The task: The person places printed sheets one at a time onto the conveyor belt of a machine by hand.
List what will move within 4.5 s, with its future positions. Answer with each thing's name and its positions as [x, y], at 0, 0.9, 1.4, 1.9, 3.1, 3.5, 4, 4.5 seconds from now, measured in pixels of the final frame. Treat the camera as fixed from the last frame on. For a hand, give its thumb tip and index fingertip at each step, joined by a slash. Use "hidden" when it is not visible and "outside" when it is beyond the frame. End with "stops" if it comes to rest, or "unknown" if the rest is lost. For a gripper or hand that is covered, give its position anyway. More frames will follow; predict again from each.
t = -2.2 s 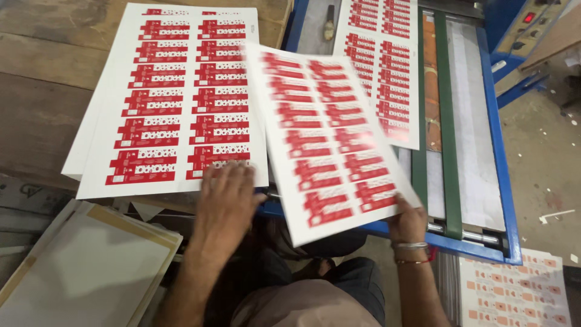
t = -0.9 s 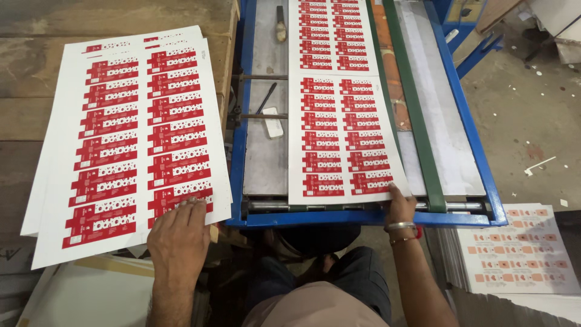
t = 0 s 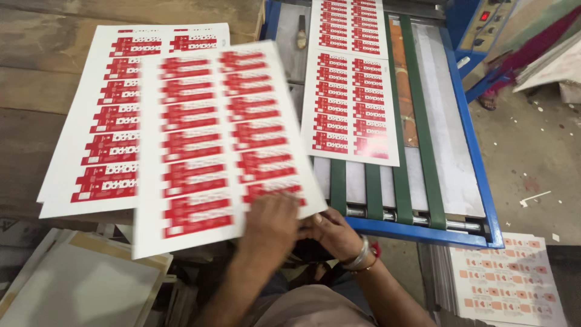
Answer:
white sheet with red print: [222, 145] [362, 151] [362, 163] [361, 131] [336, 74] stops
white sheet with red print: [113, 123] [113, 123] [175, 124] [176, 125] [264, 129] [364, 146] [359, 160] [361, 132]
white sheet with red print: hidden hidden hidden hidden [129, 118] [129, 118] [169, 120] [176, 129]
left hand: [291, 218]/[293, 198] [219, 193]/[217, 176] [219, 193]/[218, 175] [214, 200]/[217, 182] [263, 203]/[243, 166] [217, 175]/[205, 161] [223, 198]/[221, 180] [223, 208]/[223, 195]
right hand: [317, 214]/[299, 205] [405, 203]/[409, 198] [403, 224]/[404, 220] [393, 183]/[395, 180] [349, 174]/[348, 165] [410, 194]/[417, 188] [399, 222]/[401, 218] [397, 179]/[401, 178]

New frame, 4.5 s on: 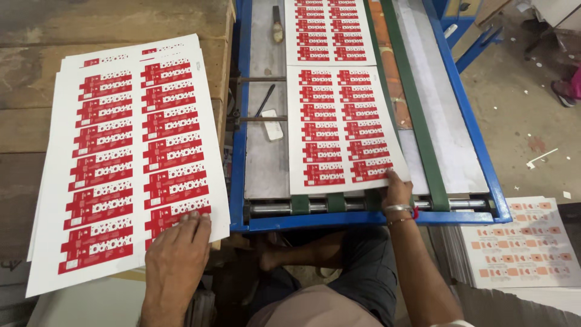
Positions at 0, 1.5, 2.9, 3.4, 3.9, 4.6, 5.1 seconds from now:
white sheet with red print: [343, 127] outside outside outside outside outside hidden
white sheet with red print: [136, 163] [258, 163] [341, 116] [321, 32] stops
white sheet with red print: hidden [125, 163] [131, 168] [142, 153] [249, 149] [346, 161] [343, 133]
white sheet with red print: hidden hidden hidden hidden [111, 161] [133, 153] [136, 157]
left hand: [205, 232]/[203, 218] [258, 230]/[240, 202] [210, 240]/[204, 209] [179, 222]/[177, 199] [276, 227]/[260, 195] [206, 216]/[200, 193] [203, 222]/[203, 200]
right hand: [389, 168]/[393, 166] [358, 179]/[353, 173] [378, 163]/[374, 163] [347, 188]/[340, 181] [336, 184]/[328, 176] [397, 208]/[397, 203] [388, 170]/[390, 166]

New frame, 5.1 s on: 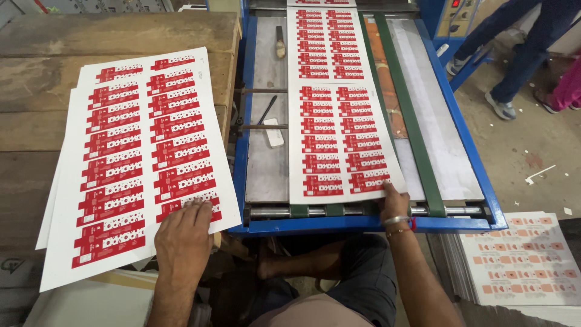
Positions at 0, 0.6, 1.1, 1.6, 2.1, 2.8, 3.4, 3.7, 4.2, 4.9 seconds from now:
white sheet with red print: [340, 139] [313, 51] [313, 51] [313, 51] [313, 51] [313, 51] [313, 51] [313, 51] [313, 51] hidden
white sheet with red print: [147, 159] [133, 160] [252, 157] [351, 148] [340, 165] [334, 131] [321, 50] stops
white sheet with red print: hidden hidden [134, 146] [134, 146] [143, 148] [142, 151] [140, 156] [221, 164] [354, 144] [342, 155]
left hand: [206, 225]/[207, 203] [192, 216]/[194, 190] [265, 222]/[238, 187] [212, 214]/[210, 193] [206, 219]/[203, 200] [207, 219]/[207, 203] [182, 214]/[182, 192] [300, 233]/[290, 203] [202, 206]/[201, 186] [203, 213]/[204, 198]
right hand: [385, 182]/[387, 178] [359, 189]/[355, 184] [347, 185]/[342, 176] [403, 195]/[404, 192] [398, 222]/[397, 215] [385, 176]/[382, 171] [346, 200]/[338, 193] [306, 205]/[294, 194] [406, 187]/[409, 185] [391, 201]/[391, 199]

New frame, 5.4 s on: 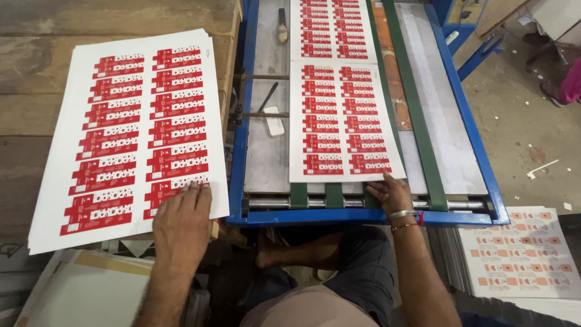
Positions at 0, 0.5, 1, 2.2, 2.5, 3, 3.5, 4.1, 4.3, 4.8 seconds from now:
white sheet with red print: [341, 120] [317, 20] [317, 20] [317, 20] [317, 20] [317, 20] [317, 20] [317, 20] hidden hidden
white sheet with red print: [143, 136] [126, 125] [228, 148] [343, 137] [342, 123] [323, 43] stops
white sheet with red print: hidden hidden [113, 135] [143, 137] [144, 137] [134, 141] [232, 146] [354, 146] [346, 162] [341, 137]
white sheet with red print: hidden hidden hidden hidden hidden hidden [110, 137] [110, 137] [135, 130] [137, 140]
left hand: [205, 208]/[205, 187] [147, 180]/[145, 162] [285, 224]/[269, 192] [200, 213]/[202, 193] [204, 216]/[204, 193] [177, 214]/[173, 190] [297, 233]/[279, 198] [203, 204]/[203, 185] [214, 214]/[204, 186] [206, 211]/[206, 194]
right hand: [386, 172]/[380, 174] [360, 196]/[352, 191] [329, 188]/[321, 178] [395, 188]/[397, 181] [389, 169]/[389, 166] [372, 182]/[368, 177] [323, 191]/[317, 177] [401, 197]/[405, 190] [394, 219]/[398, 211] [386, 187]/[392, 180]

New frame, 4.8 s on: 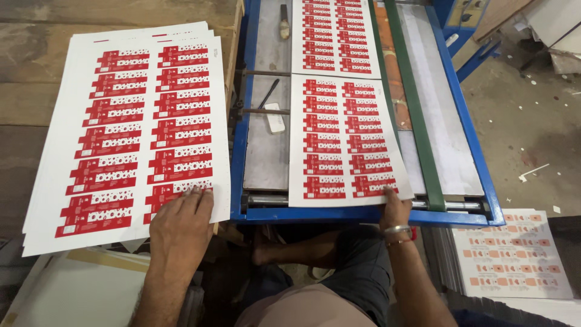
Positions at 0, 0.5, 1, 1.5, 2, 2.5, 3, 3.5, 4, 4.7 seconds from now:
white sheet with red print: [345, 138] [340, 114] [334, 29] [334, 29] [334, 29] [334, 29] [334, 29] [334, 29] [334, 29] hidden
white sheet with red print: [145, 139] [136, 140] [149, 135] [299, 129] [349, 150] [346, 144] [343, 118] outside stops
white sheet with red print: hidden hidden hidden [142, 125] [138, 134] [140, 144] [141, 142] [139, 139] [254, 138] [351, 154]
left hand: [208, 211]/[208, 193] [211, 222]/[209, 193] [205, 203]/[209, 182] [238, 211]/[220, 181] [210, 210]/[203, 181] [201, 205]/[204, 189] [210, 211]/[206, 191] [189, 202]/[192, 175] [279, 221]/[253, 180] [203, 194]/[204, 178]
right hand: [386, 188]/[391, 182] [380, 166]/[375, 166] [326, 202]/[312, 190] [376, 179]/[375, 171] [402, 205]/[404, 198] [397, 197]/[398, 189] [388, 168]/[383, 165] [360, 190]/[353, 183] [343, 186]/[338, 175] [401, 212]/[402, 205]

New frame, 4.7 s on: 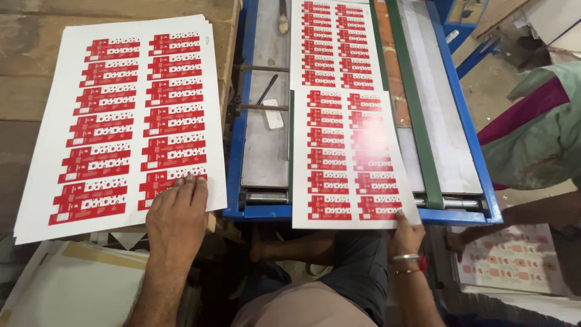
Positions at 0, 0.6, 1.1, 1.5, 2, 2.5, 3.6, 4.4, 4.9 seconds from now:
white sheet with red print: [350, 156] [348, 132] outside stops
white sheet with red print: [136, 125] [140, 131] [121, 134] [142, 145] [295, 137] [351, 155] [342, 111] [338, 38] [338, 38]
white sheet with red print: hidden hidden hidden hidden [128, 127] [141, 128] [136, 132] [289, 129] [352, 147]
left hand: [199, 196]/[201, 180] [200, 197]/[201, 184] [201, 219]/[196, 188] [229, 195]/[229, 176] [234, 219]/[216, 187] [195, 210]/[199, 187] [197, 212]/[197, 189] [262, 213]/[246, 184] [201, 196]/[204, 177]
right hand: [399, 212]/[400, 205] [390, 178]/[391, 174] [379, 181]/[375, 178] [331, 205]/[316, 196] [370, 181]/[366, 174] [400, 209]/[403, 201] [385, 174]/[383, 173] [362, 181]/[360, 169] [399, 199]/[402, 194]

